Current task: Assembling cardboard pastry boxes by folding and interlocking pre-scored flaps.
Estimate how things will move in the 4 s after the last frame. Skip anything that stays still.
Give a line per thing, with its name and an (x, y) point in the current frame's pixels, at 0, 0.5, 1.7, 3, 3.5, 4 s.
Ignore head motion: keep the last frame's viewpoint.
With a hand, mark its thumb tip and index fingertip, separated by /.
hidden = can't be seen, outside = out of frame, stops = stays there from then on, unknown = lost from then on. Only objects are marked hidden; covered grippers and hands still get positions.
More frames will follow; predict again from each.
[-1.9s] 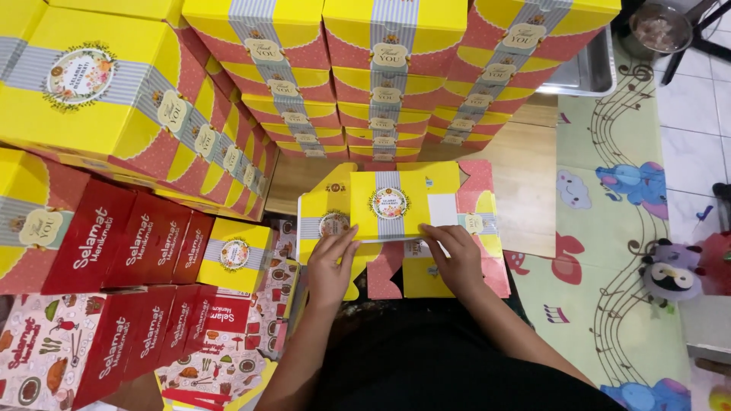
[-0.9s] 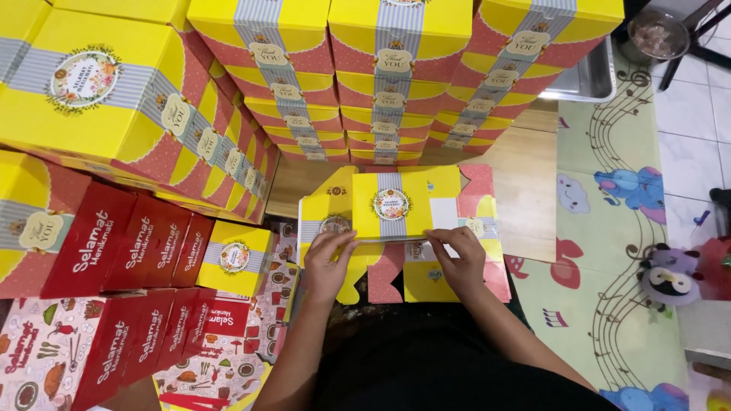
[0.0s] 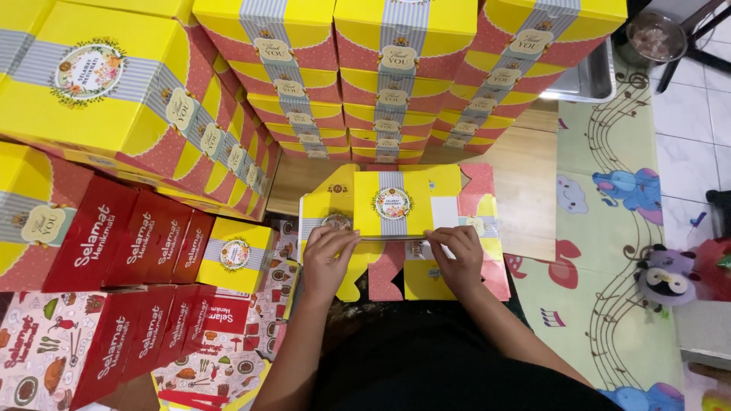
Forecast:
small yellow pastry box: (393, 204) (392, 208) (373, 221) (229, 255) stops
left hand: (356, 238)/(359, 234) (354, 240)/(357, 235) (374, 264)/(336, 207) (256, 273)/(219, 276) (254, 271)/(217, 281) (326, 248)/(306, 226)
right hand: (431, 235)/(426, 232) (429, 239)/(426, 235) (432, 235)/(428, 224) (425, 241)/(416, 232) (425, 243)/(416, 233) (470, 228)/(495, 204)

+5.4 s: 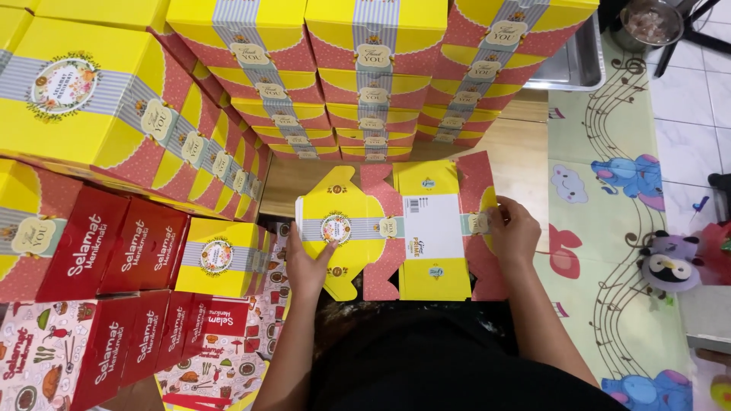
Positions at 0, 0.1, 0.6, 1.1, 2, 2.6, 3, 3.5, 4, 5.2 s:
yellow and pink foldable box blank with white inside: (397, 228) (398, 228) (412, 241) (404, 220) (387, 227) (388, 224) (388, 224) (387, 226) (386, 227) (386, 214)
left hand: (333, 241)/(294, 225) (332, 241)/(292, 225) (306, 241)/(284, 222) (275, 253)/(280, 240) (311, 261)/(308, 259) (334, 255)/(332, 244) (353, 283)/(348, 251) (367, 261)/(350, 255) (376, 242)/(353, 208) (360, 203)/(367, 208)
right hand: (494, 211)/(499, 201) (495, 210)/(499, 202) (526, 212)/(527, 203) (507, 248)/(519, 218) (478, 250)/(476, 249) (462, 257)/(462, 244) (434, 295)/(443, 247) (436, 292)/(437, 243) (431, 298)/(429, 245) (404, 245)/(419, 206)

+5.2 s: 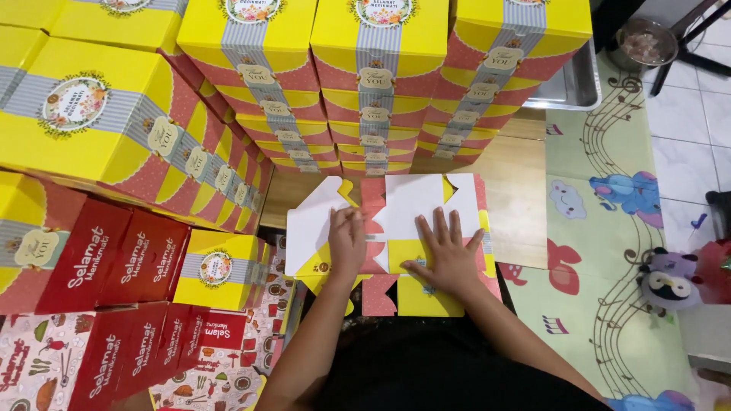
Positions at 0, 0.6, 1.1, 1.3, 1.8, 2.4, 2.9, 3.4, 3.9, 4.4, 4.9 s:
left hand: (361, 214)/(368, 218) (401, 205)/(384, 189) (396, 214)/(397, 211) (397, 227)/(405, 211) (411, 226)/(411, 203) (411, 222)/(410, 197) (356, 187)/(353, 169) (323, 197)/(326, 195) (335, 229)/(339, 209) (333, 229)/(345, 207) (338, 236)/(327, 208)
right hand: (404, 256)/(419, 217) (409, 241)/(418, 219) (410, 241)/(421, 207) (413, 240)/(417, 220) (420, 234)/(416, 209) (421, 227)/(421, 203) stops

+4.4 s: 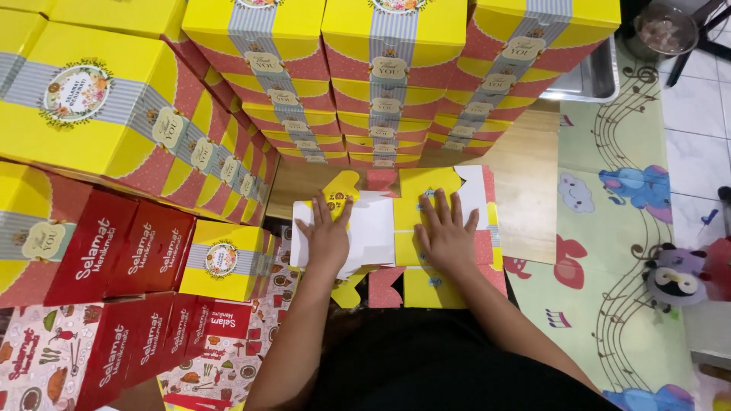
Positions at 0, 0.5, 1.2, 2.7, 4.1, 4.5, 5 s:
left hand: (338, 224)/(350, 201) (344, 231)/(333, 202) (318, 247)/(292, 226) (307, 225)/(288, 209) (304, 238)/(306, 247) (300, 214)/(307, 233) (299, 208)/(308, 232)

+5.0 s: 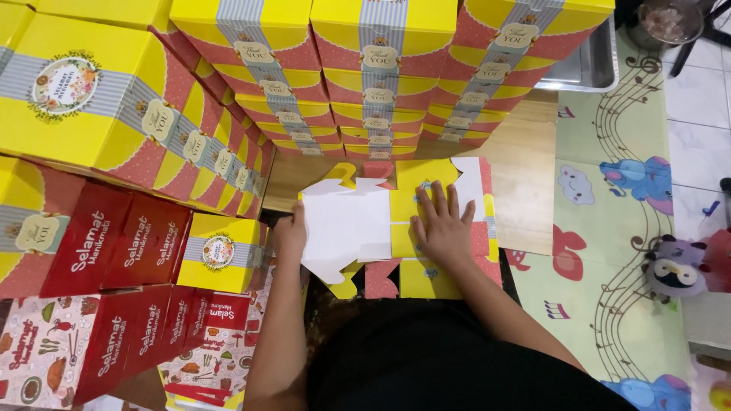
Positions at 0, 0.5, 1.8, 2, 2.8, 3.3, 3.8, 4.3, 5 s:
left hand: (296, 203)/(306, 226) (298, 199)/(304, 225) (411, 248)/(427, 221) (409, 246)/(417, 241) (403, 256)/(417, 241) (405, 255)/(418, 242) (405, 259)/(418, 246) (405, 260)/(417, 248) (407, 242)/(408, 244)
right hand: (417, 214)/(420, 190) (417, 214)/(420, 189) (478, 191)/(498, 165) (485, 189)/(504, 162) (482, 179)/(496, 154) (490, 197)/(480, 189) (463, 223)/(468, 193) (461, 202)/(461, 191) (463, 254)/(459, 252)

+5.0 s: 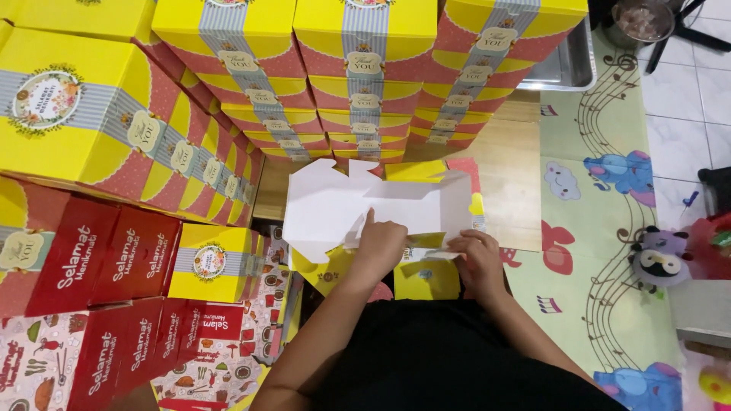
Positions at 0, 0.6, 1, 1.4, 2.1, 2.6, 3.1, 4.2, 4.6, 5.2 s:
yellow and pink foldable box blank with white inside: (379, 209) (378, 207) (372, 205) (370, 206) (374, 205) (377, 203) (383, 215) (348, 219) (379, 225) (419, 193)
left hand: (397, 242)/(398, 243) (411, 238)/(401, 237) (411, 236)/(405, 230) (359, 249)/(365, 246) (388, 243)/(391, 230) (409, 238)/(407, 229) (401, 259)/(403, 261) (395, 272)/(372, 251) (382, 292)/(386, 288) (373, 235)/(385, 219)
right hand: (452, 251)/(448, 250) (441, 234)/(442, 232) (430, 237)/(425, 234) (429, 233)/(419, 233) (420, 234)/(421, 236) (420, 238)/(419, 231) (457, 225)/(459, 216) (410, 268)/(405, 263) (416, 275)/(407, 266) (418, 233)/(420, 229)

